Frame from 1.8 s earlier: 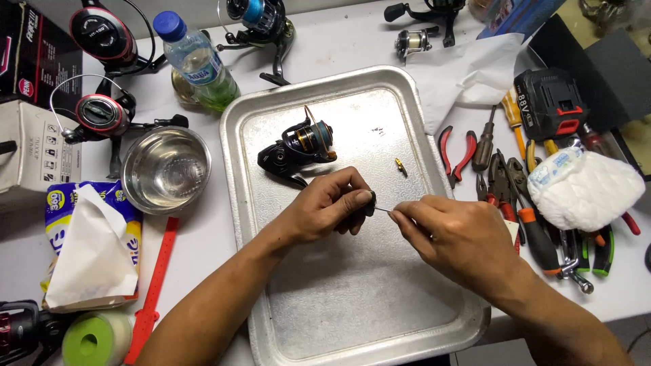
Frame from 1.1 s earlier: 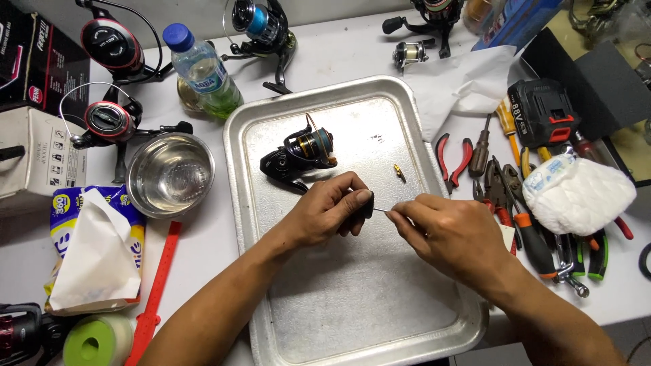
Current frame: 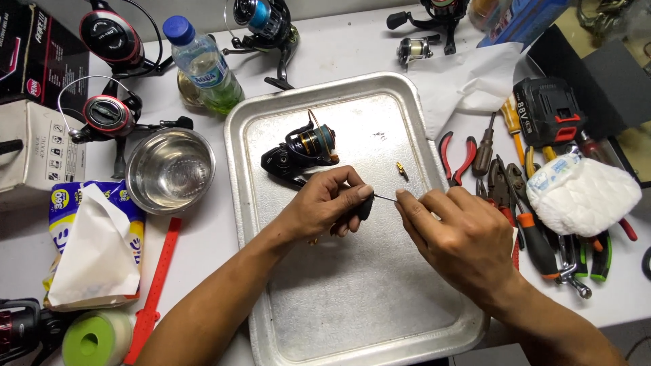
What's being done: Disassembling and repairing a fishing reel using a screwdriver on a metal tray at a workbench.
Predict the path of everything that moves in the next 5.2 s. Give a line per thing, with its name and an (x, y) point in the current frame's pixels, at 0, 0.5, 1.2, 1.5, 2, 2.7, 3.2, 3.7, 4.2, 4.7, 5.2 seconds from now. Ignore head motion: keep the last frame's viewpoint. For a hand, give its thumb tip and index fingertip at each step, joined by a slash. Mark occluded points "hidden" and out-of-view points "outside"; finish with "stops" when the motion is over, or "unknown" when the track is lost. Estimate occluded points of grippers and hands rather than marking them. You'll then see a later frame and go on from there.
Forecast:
small screwdriver with translucent red handle: (420, 207) (421, 215) (420, 220) (421, 224) (407, 245) (422, 219) (421, 212) (421, 210) (417, 209) (416, 217) (429, 234)
left hand: (368, 190)/(368, 200) (370, 194)/(369, 206) (369, 193)/(368, 206) (372, 194)/(372, 206) (366, 186)/(363, 196) (373, 198)/(372, 209) (373, 195)/(372, 206) (371, 195)/(372, 203) (356, 183)/(370, 186) (365, 191)/(374, 194) (358, 189)/(371, 192)
right hand: (403, 203)/(402, 199) (400, 208)/(405, 208) (398, 216)/(401, 213) (396, 221)/(399, 217) (384, 249)/(387, 243) (398, 215)/(395, 211) (395, 210)/(395, 204) (398, 208)/(403, 208) (405, 206)/(392, 203) (402, 213)/(390, 212) (402, 231)/(395, 234)

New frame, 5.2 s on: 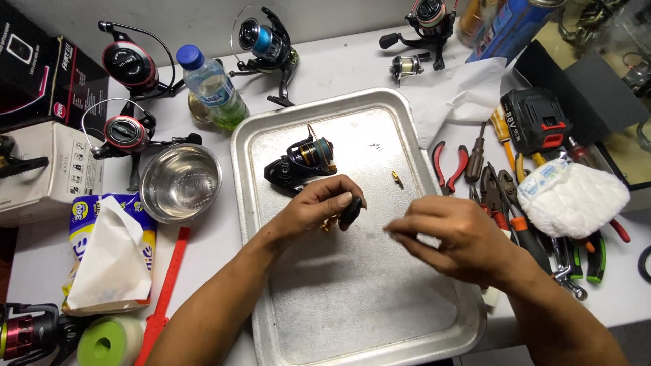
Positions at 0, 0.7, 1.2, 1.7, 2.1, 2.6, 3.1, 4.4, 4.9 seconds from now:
gold reel handle with black knob: (343, 216) (349, 224) (350, 221) (350, 220) (351, 219) (355, 218) (364, 216) (363, 221) (365, 226)
small screwdriver with translucent red handle: (417, 235) (409, 218) (410, 215) (409, 217) (404, 216) (416, 220) (419, 223) (418, 221) (419, 227)
left hand: (352, 195)/(364, 198) (354, 196)/(365, 214) (355, 196)/(367, 212) (355, 196)/(368, 208) (351, 194)/(366, 202) (357, 199)/(370, 196) (362, 213)/(366, 193) (365, 222)/(376, 192) (367, 227)/(375, 196)
right hand: (392, 233)/(386, 235) (387, 213)/(380, 211) (392, 210)/(383, 214) (390, 213)/(380, 215) (382, 216)/(376, 214) (381, 222)/(376, 205) (374, 226)/(379, 199) (393, 216)/(395, 208) (393, 228)/(393, 223)

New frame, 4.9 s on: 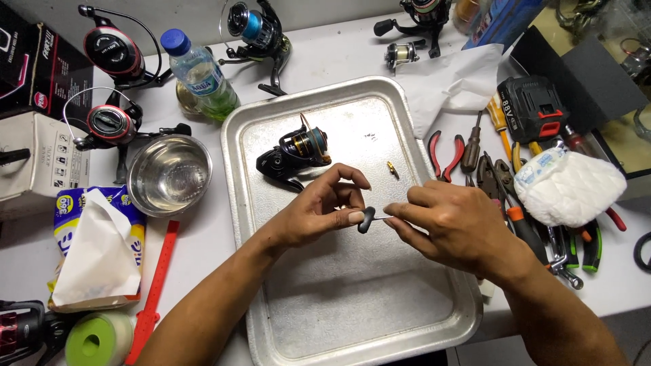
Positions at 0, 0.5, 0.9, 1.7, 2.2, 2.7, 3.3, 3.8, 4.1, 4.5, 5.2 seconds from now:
gold reel handle with black knob: (360, 217) (354, 214) (355, 212) (357, 214) (358, 213) (357, 212) (358, 210) (356, 211) (347, 212) (338, 210) (351, 208)
left hand: (362, 218)/(370, 186) (352, 208)/(366, 190) (353, 206)/(363, 187) (353, 207)/(365, 189) (355, 208)/(365, 188) (353, 203)/(363, 187) (356, 203)/(364, 192) (357, 202)/(365, 193) (350, 191)/(364, 189) (346, 181)/(365, 179) (358, 191)/(366, 194)
right hand: (389, 219)/(389, 213) (391, 216)/(386, 213) (384, 215)/(388, 209) (381, 216)/(385, 212) (377, 220)/(381, 218) (383, 217)/(388, 212) (377, 217)/(382, 216) (377, 222)/(384, 226) (385, 214)/(377, 217) (388, 201)/(379, 198) (387, 202)/(392, 205)

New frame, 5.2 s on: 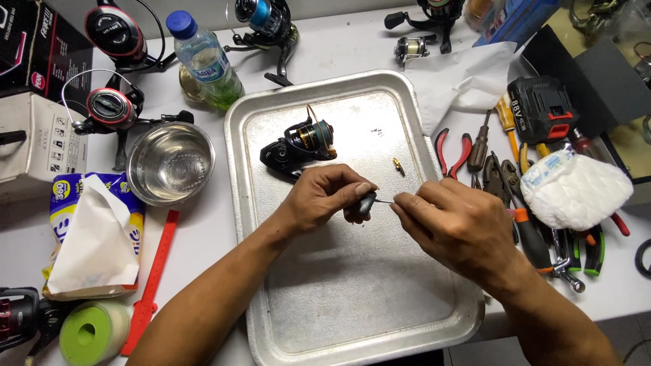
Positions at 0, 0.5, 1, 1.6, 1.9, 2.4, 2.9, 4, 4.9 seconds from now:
gold reel handle with black knob: (358, 204) (358, 204) (360, 204) (355, 201) (347, 205) (347, 227) (353, 224) (352, 206) (352, 205)
small screwdriver with translucent red handle: (419, 208) (418, 208) (416, 218) (415, 214) (418, 204) (420, 205) (433, 197) (430, 178) (422, 194)
left hand: (366, 187)/(374, 190) (365, 186)/(373, 186) (366, 189)/(374, 186) (360, 182)/(370, 178) (354, 179)/(373, 170) (373, 205)/(381, 189) (376, 195)/(374, 199) (365, 187)/(372, 179) (361, 191)/(378, 185)
right hand: (396, 200)/(402, 202) (396, 202)/(401, 205) (389, 210)/(395, 213) (393, 212)/(396, 210) (394, 201)/(391, 201) (393, 202)/(394, 202) (410, 195)/(412, 193) (417, 175)/(404, 166) (408, 192)/(391, 181)

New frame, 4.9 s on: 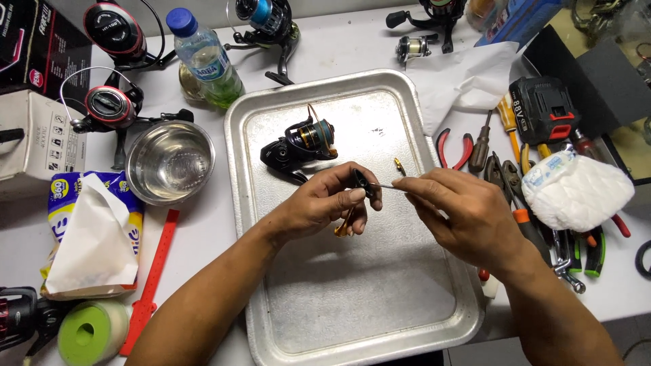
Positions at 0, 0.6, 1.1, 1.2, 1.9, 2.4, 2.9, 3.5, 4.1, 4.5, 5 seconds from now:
gold reel handle with black knob: (353, 205) (354, 218) (344, 222) (343, 221) (329, 204) (328, 204) (325, 218) (300, 248) (304, 271) stops
small screwdriver with translucent red handle: (424, 195) (419, 190) (406, 202) (401, 206) (388, 232) (388, 232) (388, 232) (413, 207) (395, 194) (388, 195) (381, 194)
left hand: (362, 191)/(379, 186) (364, 194)/(379, 196) (357, 185)/(366, 213) (357, 184)/(363, 212) (346, 181)/(353, 202) (344, 183)/(359, 199) (352, 186)/(359, 212) (324, 223)/(326, 249) (325, 236)/(332, 267) (331, 243)/(331, 276) (329, 246)/(324, 280)
right hand: (410, 193)/(393, 182) (411, 188)/(397, 179) (401, 203)/(394, 184) (396, 210)/(388, 185) (480, 155)/(482, 140) (517, 155)/(523, 139) (415, 211)/(404, 202) (404, 202)/(402, 198) (381, 206)/(381, 202) (374, 208)/(374, 204) (370, 210)/(366, 207)

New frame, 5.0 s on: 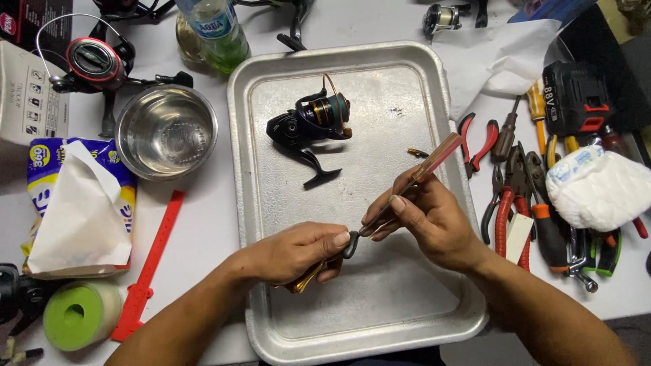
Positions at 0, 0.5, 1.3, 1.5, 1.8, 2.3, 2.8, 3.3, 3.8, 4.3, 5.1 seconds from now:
gold reel handle with black knob: (322, 264) (322, 268) (323, 274) (323, 278) (323, 275) (322, 268) (322, 262) (322, 266) (323, 264) (323, 259) (330, 254)
small screwdriver with translucent red handle: (412, 183) (411, 186) (410, 190) (400, 192) (413, 189) (397, 193) (433, 205) (423, 208) (419, 205) (421, 203) (442, 225)
left hand: (347, 235)/(340, 271) (346, 240)/(339, 278) (348, 246)/(341, 279) (351, 257)/(342, 283) (348, 249)/(344, 279) (348, 242)/(339, 269) (346, 235)/(351, 260) (346, 246)/(359, 260) (345, 244)/(360, 255) (343, 238)/(352, 254) (343, 242)/(353, 252)
right hand: (395, 200)/(390, 195) (397, 201)/(392, 200) (395, 208)/(388, 206) (391, 210)/(382, 209) (395, 209)/(390, 205) (389, 213)/(383, 211) (406, 223)/(405, 220) (401, 225)/(399, 220) (395, 226)/(391, 223) (396, 221)/(394, 219) (411, 239)/(411, 234)

